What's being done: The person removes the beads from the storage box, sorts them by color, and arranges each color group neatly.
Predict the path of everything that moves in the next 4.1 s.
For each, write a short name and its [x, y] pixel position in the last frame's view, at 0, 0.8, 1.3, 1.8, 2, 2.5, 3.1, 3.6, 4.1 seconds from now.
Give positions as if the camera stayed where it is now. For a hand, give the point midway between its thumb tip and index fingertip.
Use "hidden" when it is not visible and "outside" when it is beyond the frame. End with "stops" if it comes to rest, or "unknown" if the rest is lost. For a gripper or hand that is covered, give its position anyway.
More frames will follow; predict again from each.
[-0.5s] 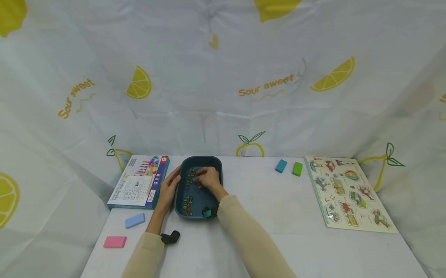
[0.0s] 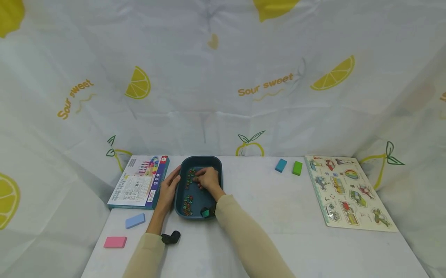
green glass bead: [196, 176] [214, 167] [232, 181] stops
right hand: [198, 178] [218, 167] [237, 182] [234, 182] [233, 182] [232, 173] [196, 167] [196, 181] [195, 182]

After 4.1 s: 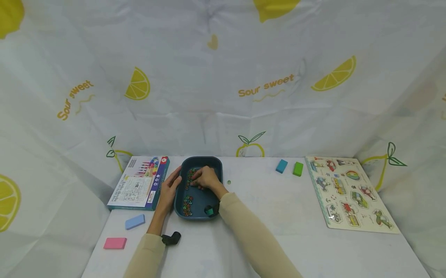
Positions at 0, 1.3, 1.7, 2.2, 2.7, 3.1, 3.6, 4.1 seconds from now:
green glass bead: [192, 179] [234, 182] stops
green glass bead: hidden hidden hidden hidden hidden [188, 179] [189, 177] [219, 166]
right hand: [196, 183] [239, 184] [240, 183] [220, 165] [193, 176] [194, 182] [194, 178] [223, 167]

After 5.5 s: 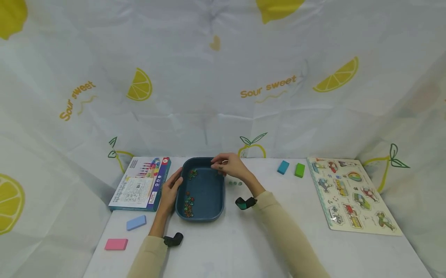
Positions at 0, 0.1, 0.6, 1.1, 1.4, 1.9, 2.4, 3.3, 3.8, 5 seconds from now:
red glass bead: hidden hidden hidden hidden hidden [194, 174] [208, 166] [232, 191] [231, 191] hidden
right hand: [217, 166] [209, 165] [202, 171] [201, 175] [199, 175] [198, 174] [213, 167] [236, 193] [237, 190] [198, 177]

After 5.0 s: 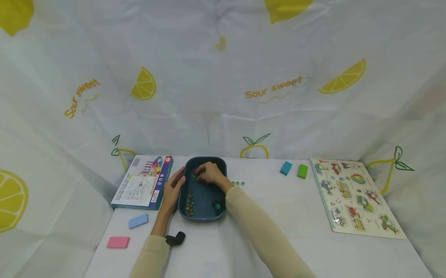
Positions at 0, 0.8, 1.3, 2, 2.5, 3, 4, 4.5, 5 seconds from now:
green glass bead: [196, 175] [194, 171] [241, 173] [248, 183] stops
green glass bead: hidden hidden hidden hidden hidden hidden [192, 175] [194, 173] [219, 166]
right hand: [201, 177] [199, 171] [246, 175] [253, 185] [231, 166] [201, 167] [198, 174] [198, 173] [224, 167]

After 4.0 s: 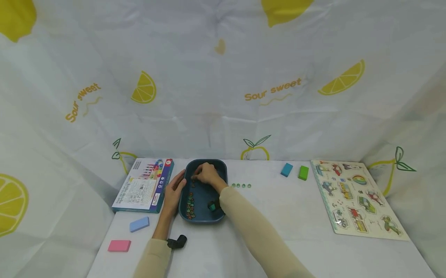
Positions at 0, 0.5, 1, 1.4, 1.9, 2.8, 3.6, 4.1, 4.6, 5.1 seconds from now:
green glass bead: [193, 177] [194, 176] [220, 168] [256, 184] stops
green glass bead: hidden hidden hidden hidden hidden [194, 176] [205, 167] [259, 182] [261, 186] [260, 186]
right hand: [198, 177] [198, 175] [224, 169] [262, 186] [260, 185] [201, 177] [211, 168] [264, 184] [266, 188] [243, 170]

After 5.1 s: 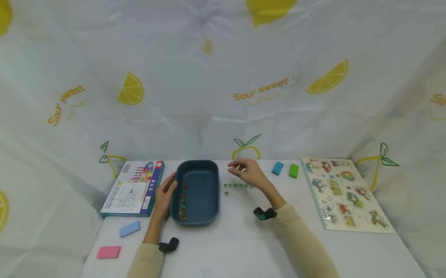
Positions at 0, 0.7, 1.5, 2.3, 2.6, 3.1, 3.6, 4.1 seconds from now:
red glass bead: hidden [189, 176] [211, 173] [232, 193] stops
red glass bead: hidden hidden hidden hidden hidden hidden [184, 187] [197, 174]
right hand: [234, 170] [193, 174] [215, 174] [236, 195] [229, 182] [191, 175] [190, 187] [202, 176]

